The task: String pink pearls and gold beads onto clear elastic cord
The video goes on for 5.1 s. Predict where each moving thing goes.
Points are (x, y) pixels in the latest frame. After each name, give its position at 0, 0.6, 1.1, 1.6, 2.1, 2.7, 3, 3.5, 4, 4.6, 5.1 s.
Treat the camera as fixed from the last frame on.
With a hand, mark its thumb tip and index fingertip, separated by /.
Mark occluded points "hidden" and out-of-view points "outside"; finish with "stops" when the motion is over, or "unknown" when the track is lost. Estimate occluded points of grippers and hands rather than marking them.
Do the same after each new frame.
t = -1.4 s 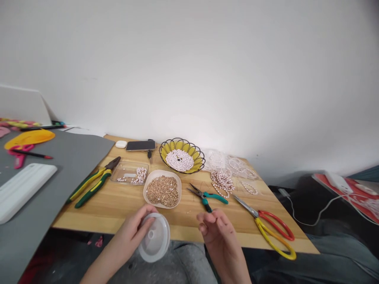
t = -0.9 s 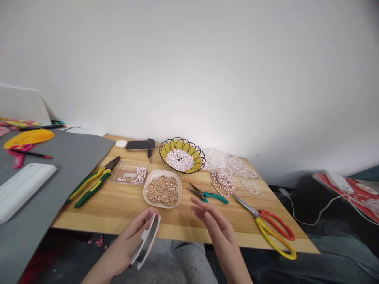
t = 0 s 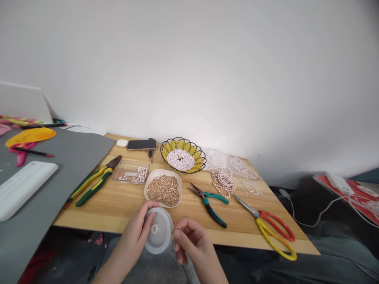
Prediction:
clear plastic cord spool: (157, 230) (159, 219) (164, 219) (168, 236) (163, 221) (171, 257) (171, 237) (176, 235) (169, 240) (162, 219) (169, 234)
left hand: (154, 213)/(158, 210) (155, 207)/(151, 212) (160, 212)/(158, 213) (166, 223)/(170, 227) (158, 211)/(166, 213) (173, 233)/(172, 248) (167, 216)/(170, 231) (171, 228)/(176, 231) (168, 219)/(168, 236) (155, 206)/(161, 210) (167, 220)/(166, 226)
right hand: (174, 229)/(175, 237) (170, 232)/(173, 240) (175, 227)/(178, 235) (180, 233)/(185, 239) (176, 230)/(180, 237) (182, 232)/(186, 242) (187, 221)/(187, 234) (192, 221)/(190, 233) (185, 224)/(187, 235) (177, 228)/(177, 234) (183, 231)/(186, 238)

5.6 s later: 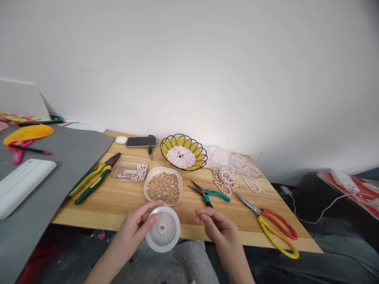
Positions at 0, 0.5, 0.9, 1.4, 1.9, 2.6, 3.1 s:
clear plastic cord spool: (163, 229) (163, 229) (160, 212) (158, 203) (154, 218) (159, 231) (157, 222)
left hand: (159, 213)/(162, 204) (159, 217)/(161, 201) (151, 201)/(152, 201) (152, 199)/(153, 197) (153, 209)/(154, 201) (160, 222)/(166, 216) (158, 211)/(159, 200)
right hand: (201, 214)/(195, 215) (223, 209)/(216, 203) (206, 222)/(200, 220) (179, 232)/(176, 236) (215, 221)/(211, 226) (237, 229)/(231, 236) outside

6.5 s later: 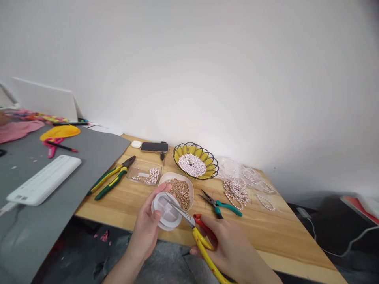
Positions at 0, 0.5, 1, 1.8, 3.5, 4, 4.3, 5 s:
clear plastic cord spool: (166, 211) (175, 214) (177, 211) (175, 209) (138, 173) (147, 170) stops
red and yellow handled scissors: (200, 234) (199, 232) (200, 229) (199, 228) (267, 229) (267, 230) stops
left hand: (159, 208)/(164, 186) (167, 208)/(171, 189) (170, 204)/(174, 186) (169, 203)/(173, 186) (144, 170)/(138, 162) (153, 167)/(149, 162) (178, 178)/(178, 179) (183, 180)/(183, 184)
right hand: (192, 244)/(204, 240) (189, 241)/(204, 241) (191, 234)/(204, 239) (190, 241)/(201, 237) (258, 230)/(255, 230) unknown

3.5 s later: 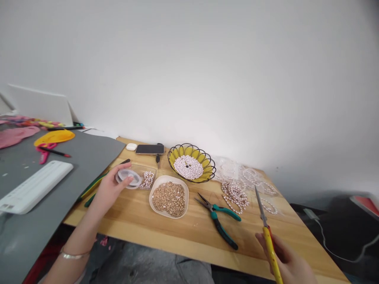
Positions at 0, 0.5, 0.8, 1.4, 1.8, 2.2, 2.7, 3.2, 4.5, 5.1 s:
clear plastic cord spool: (129, 178) (139, 175) stops
piece of clear elastic cord: hidden hidden hidden hidden hidden hidden (183, 236) (179, 231) (206, 223) (201, 231)
left hand: (134, 174)/(131, 166) (144, 171)/(142, 166) (172, 182)/(173, 183) (178, 184)/(177, 188) (174, 184)/(172, 189) (174, 206)/(172, 208) (178, 232)/(179, 236) (165, 222)/(167, 222) (184, 182)/(185, 184) (201, 172)/(202, 169)

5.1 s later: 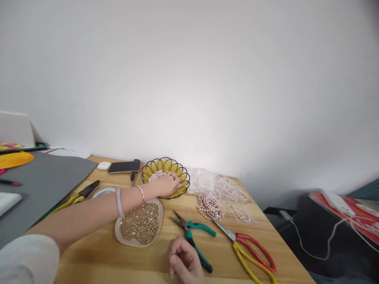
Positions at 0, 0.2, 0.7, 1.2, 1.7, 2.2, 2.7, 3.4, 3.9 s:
left hand: (177, 188)/(179, 184) (177, 187)/(178, 186) (178, 180)/(177, 176) (172, 175)/(172, 171) (169, 176)/(169, 172) (166, 176)/(166, 172) (168, 174)/(166, 175) (150, 204)/(149, 203) (151, 201)/(150, 198)

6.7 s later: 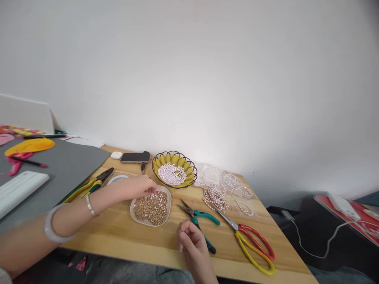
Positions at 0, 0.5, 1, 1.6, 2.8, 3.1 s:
piece of clear elastic cord: (179, 234) (176, 215) (158, 185) (156, 190) (155, 191) (163, 187)
left hand: (148, 193)/(153, 197) (153, 192)/(155, 195) (154, 197)/(155, 199) (154, 188)/(156, 189) (154, 188)/(153, 190) (149, 195)/(150, 198)
right hand: (181, 231)/(180, 236) (178, 210)/(177, 219) (159, 182)/(161, 190) (155, 188)/(157, 194) (153, 188)/(154, 196) (165, 182)/(165, 190)

